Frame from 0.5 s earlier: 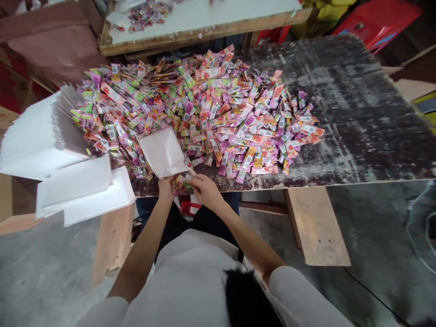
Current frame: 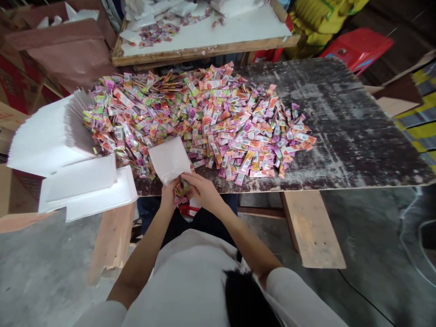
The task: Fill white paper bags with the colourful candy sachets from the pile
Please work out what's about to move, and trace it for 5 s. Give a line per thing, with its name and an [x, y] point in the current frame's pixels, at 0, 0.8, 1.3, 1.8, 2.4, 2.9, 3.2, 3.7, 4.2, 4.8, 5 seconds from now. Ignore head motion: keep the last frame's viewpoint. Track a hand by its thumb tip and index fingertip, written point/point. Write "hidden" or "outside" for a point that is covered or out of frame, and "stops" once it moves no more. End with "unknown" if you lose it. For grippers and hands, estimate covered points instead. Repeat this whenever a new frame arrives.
white paper bag: [170, 161] [186, 204] [188, 191] [181, 164] [186, 184] [207, 183] [191, 168] [193, 172] [192, 186] [192, 182] [191, 178]
bunch of colourful candy sachets: [182, 189] [187, 240] [180, 194] [164, 179] [168, 205] [199, 194] [186, 168] hidden hidden hidden hidden
left hand: [181, 177]/[177, 173] [172, 242]/[174, 249] [161, 212]/[159, 220] [136, 185]/[140, 199] [145, 230]/[146, 243] [180, 170]/[180, 172] [174, 168]/[172, 172] [167, 168]/[169, 168] [178, 179]/[181, 165] [179, 173]/[181, 162] [170, 167]/[172, 163]
right hand: [192, 185]/[181, 176] [207, 229]/[209, 231] [202, 195]/[208, 194] [192, 167]/[198, 166] [192, 175]/[198, 175] [192, 149]/[184, 146] [201, 167]/[202, 161] [212, 154]/[215, 154] [182, 167]/[179, 167] [202, 151]/[201, 156] [272, 147]/[270, 156]

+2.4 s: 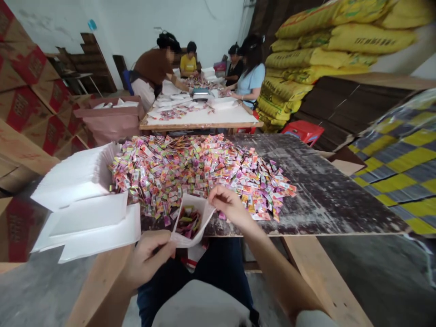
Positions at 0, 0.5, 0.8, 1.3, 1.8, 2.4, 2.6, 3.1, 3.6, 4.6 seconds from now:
white paper bag: [191, 221] [211, 222] [195, 207] [196, 210] [196, 224] [196, 221] [194, 217] [190, 218] [204, 240] [194, 169]
bunch of colourful candy sachets: [189, 221] [209, 217] [196, 201] hidden hidden hidden hidden hidden hidden hidden
left hand: [172, 238]/[167, 256] [194, 199]/[192, 201] [185, 201]/[183, 204] [180, 200]/[181, 200] [191, 207]/[193, 197] [190, 203]/[191, 196] [181, 199]/[183, 197] [184, 202]/[182, 198] [188, 216]/[188, 218] [165, 202]/[164, 198]
right hand: [207, 198]/[210, 199] [207, 180]/[200, 179] [208, 200]/[209, 196] [217, 190]/[219, 190] [195, 196]/[192, 197] [211, 185]/[209, 189] [261, 186]/[261, 193] [201, 204]/[200, 197] [212, 208]/[209, 209] [206, 136]/[205, 143]

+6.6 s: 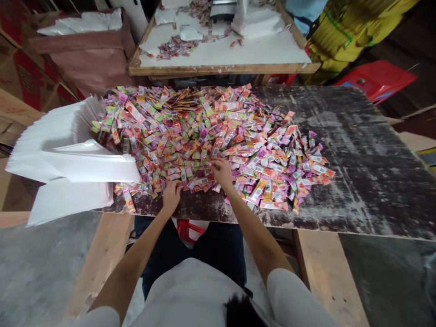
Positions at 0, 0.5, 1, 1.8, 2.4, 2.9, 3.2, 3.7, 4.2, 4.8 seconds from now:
left hand: [179, 183]/[180, 182] [183, 174]/[178, 175] [193, 175]/[187, 175] [179, 168]/[177, 165] [179, 174]/[179, 168] [189, 167]/[184, 160] [192, 173]/[189, 167] [189, 175]/[182, 172] [181, 184]/[176, 178] [185, 170]/[178, 167]
right hand: [211, 162]/[208, 162] [202, 182]/[204, 180] [200, 170]/[206, 166] [219, 172]/[223, 172] [227, 172]/[228, 171] [226, 176]/[232, 178] [217, 183]/[221, 179] [215, 185]/[218, 181] [220, 187]/[222, 176] [200, 190]/[204, 185]

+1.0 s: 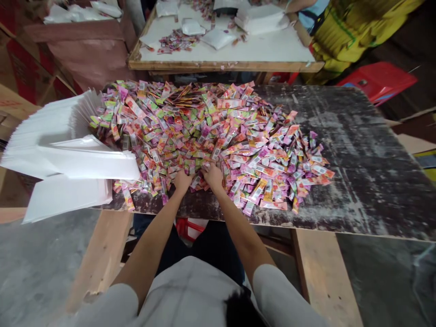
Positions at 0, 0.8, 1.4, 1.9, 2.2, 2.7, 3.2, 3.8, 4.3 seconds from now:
left hand: [194, 174]/[188, 173] [180, 166]/[178, 164] [180, 173]/[180, 166] [190, 166]/[185, 158] [192, 171]/[190, 166] [190, 174]/[182, 170] [181, 183]/[177, 176] [186, 169]/[179, 165] [184, 168]/[181, 163]
right hand: [201, 169]/[207, 166] [220, 172]/[224, 171] [228, 171]/[229, 171] [227, 175]/[232, 178] [217, 182]/[221, 179] [216, 184]/[218, 181] [221, 186]/[223, 176] [201, 189]/[205, 185] [220, 183]/[221, 177]

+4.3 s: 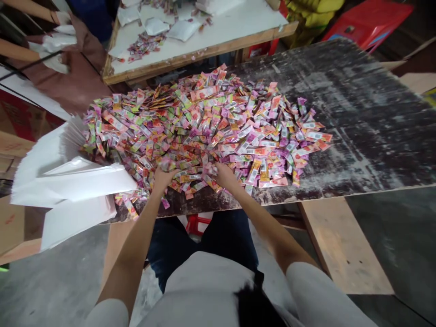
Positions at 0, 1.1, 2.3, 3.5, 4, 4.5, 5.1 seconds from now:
left hand: [174, 168]/[171, 164] [175, 163]/[171, 161] [189, 141]/[181, 136] [206, 140]/[203, 135] [194, 134]/[187, 131] [182, 155]/[172, 150] [181, 173]/[174, 168]
right hand: [213, 174]/[213, 168] [216, 171]/[218, 165] [242, 127]/[240, 133] [225, 145]/[223, 137] unknown

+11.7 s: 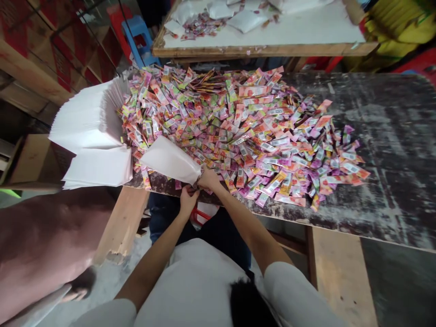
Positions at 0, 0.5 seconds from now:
white paper bag: [171, 161] [177, 148]
bunch of colourful candy sachets: [202, 177] [204, 187]
right hand: [201, 183]/[203, 167] [194, 185]/[193, 176]

